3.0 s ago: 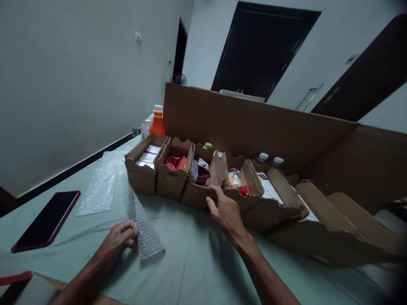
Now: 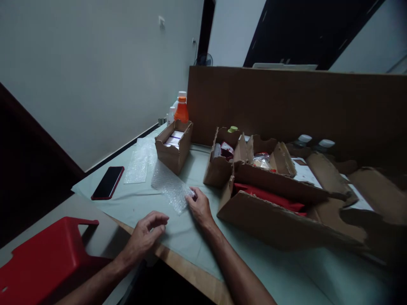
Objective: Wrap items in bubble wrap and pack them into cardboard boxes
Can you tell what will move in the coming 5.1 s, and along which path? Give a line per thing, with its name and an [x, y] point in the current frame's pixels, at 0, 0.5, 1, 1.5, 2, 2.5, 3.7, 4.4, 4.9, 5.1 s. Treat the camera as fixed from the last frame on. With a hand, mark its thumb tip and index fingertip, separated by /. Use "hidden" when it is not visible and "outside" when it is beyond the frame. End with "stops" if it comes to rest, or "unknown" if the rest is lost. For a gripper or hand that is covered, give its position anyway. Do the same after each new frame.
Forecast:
long bubble wrap strip: [170, 186] [203, 242] [237, 263] [232, 259] [236, 260] [222, 263] [202, 218] [199, 224] [198, 230] [199, 233]
left hand: [167, 225]/[168, 220] [171, 208]/[171, 206] [186, 229]/[181, 215] [194, 236]/[199, 235] [186, 227]/[186, 218] [181, 208]/[181, 203] [186, 228]/[190, 206] [182, 240]/[193, 227] [183, 245]/[194, 232] [184, 236]/[192, 222]
right hand: [186, 197]/[187, 189] [244, 263]/[236, 262] [309, 285]/[307, 275] [212, 258]/[206, 244] [312, 297]/[305, 280] outside/[260, 280] [223, 267]/[219, 248] [208, 249]/[203, 244] [205, 253]/[200, 247] [209, 257]/[205, 244]

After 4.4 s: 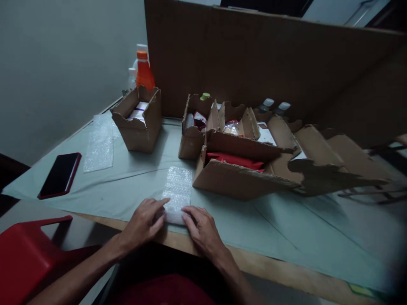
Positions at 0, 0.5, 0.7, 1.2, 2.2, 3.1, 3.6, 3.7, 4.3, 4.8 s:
cardboard box of red snack packets: [242, 169] [242, 169] [242, 169] [242, 169] [242, 169] [240, 179] [238, 169] [238, 169] [248, 176] [215, 173]
long bubble wrap strip: [177, 197] [177, 202] [178, 204] [176, 203] [190, 232] [224, 166] [213, 167] [174, 109] stops
left hand: [161, 215]/[171, 200] [162, 219]/[172, 205] [164, 211]/[171, 196] [162, 212]/[163, 202] [187, 219]/[187, 216] [207, 188]/[216, 182] [204, 189]/[208, 171] [203, 185]/[199, 162] [230, 186]/[219, 166] [184, 190]/[173, 182]
right hand: [187, 216]/[182, 213] [184, 220]/[179, 216] [188, 223]/[184, 213] [182, 209]/[179, 203] [202, 247]/[197, 226] [237, 161]/[230, 157] [222, 159]/[217, 151] [259, 152]/[254, 147] [267, 198]/[266, 197] [239, 203]/[240, 196]

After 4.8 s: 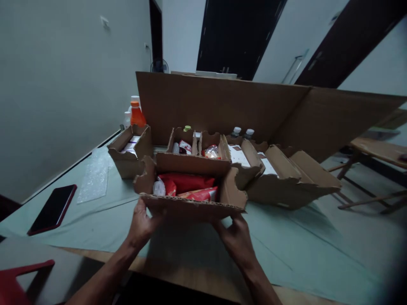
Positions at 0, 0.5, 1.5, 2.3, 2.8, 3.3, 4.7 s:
cardboard box of red snack packets: [189, 191] [158, 203] [156, 179] [156, 154] stops
cardboard box of white and purple packs: [130, 152] [130, 152] [130, 152] [130, 152] [130, 152] [124, 176] [214, 191]
left hand: [165, 210]/[156, 204] [126, 200]/[123, 189] [138, 207]/[140, 192] [157, 187]/[159, 179] [116, 157]/[119, 150] [147, 190]/[145, 193] [180, 212]/[180, 196]
right hand: [212, 217]/[215, 211] [189, 252]/[194, 224] [166, 209]/[164, 198] [168, 213]/[162, 203] [168, 212]/[162, 207] [167, 212]/[161, 208] [230, 213]/[229, 213]

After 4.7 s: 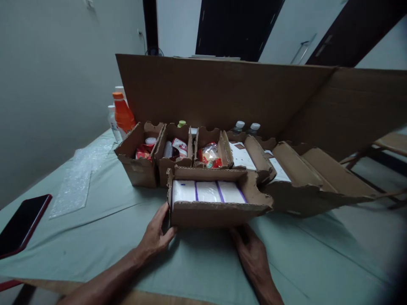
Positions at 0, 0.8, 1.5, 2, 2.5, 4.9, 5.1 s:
cardboard box of white and purple packs: [213, 198] [203, 201] stops
shorter bubble wrap sheet: [71, 191] [71, 191] [71, 191] [71, 191] [62, 189] [192, 259] [186, 261]
left hand: [172, 224]/[173, 204] [162, 218]/[168, 204] [160, 213]/[168, 206] [100, 206]/[99, 199] [85, 197]/[82, 192] [157, 234]/[161, 218] [159, 242]/[166, 227]
right hand: [232, 225]/[231, 223] [205, 253]/[208, 239] outside [187, 277]/[188, 259] [187, 280]/[188, 262] [254, 266]/[241, 247] [195, 264]/[185, 248]

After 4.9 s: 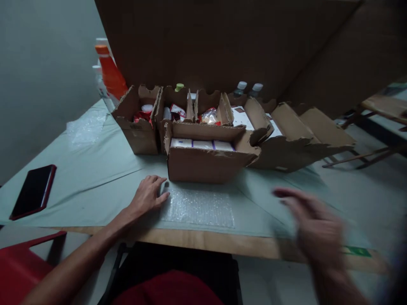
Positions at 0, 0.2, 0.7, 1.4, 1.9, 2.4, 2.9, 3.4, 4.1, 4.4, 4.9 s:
shorter bubble wrap sheet: [197, 207] [193, 208] [195, 207] [194, 211] [194, 213] [190, 217] [186, 213] [190, 213] [216, 175] [212, 139] [204, 146]
left hand: [167, 191]/[168, 179] [168, 197]/[173, 186] [167, 196]/[166, 190] [160, 202]/[163, 180] [158, 209]/[166, 203] [155, 211]/[164, 208] [180, 235]/[183, 210] [160, 206]/[157, 202] [165, 206]/[172, 190] [188, 143]/[180, 152] [196, 151]/[182, 151]
right hand: [250, 203]/[240, 192] [201, 208]/[192, 198] [230, 200]/[227, 193] [223, 204]/[220, 191] [222, 215]/[216, 211] [221, 216]/[213, 209] [190, 225]/[184, 206] [218, 214]/[219, 205] [258, 208]/[256, 188] [246, 142]/[240, 153] [234, 151]/[229, 155]

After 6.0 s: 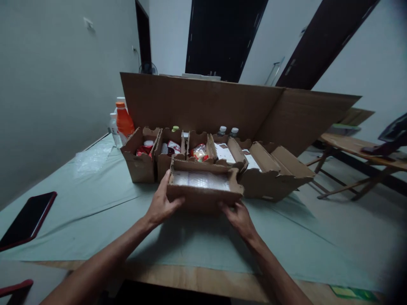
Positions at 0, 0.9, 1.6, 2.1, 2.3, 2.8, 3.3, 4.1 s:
cardboard box of white and purple packs: [203, 187] [84, 206] [105, 170] [115, 153] stops
left hand: [184, 196]/[171, 169] [68, 248]/[18, 230] unknown
right hand: [218, 201]/[218, 201] [127, 194]/[129, 174] [126, 207]/[122, 197] [128, 207]/[122, 204] [128, 206]/[122, 204] [116, 221]/[116, 208] [165, 225]/[165, 211] [190, 241]/[193, 224]

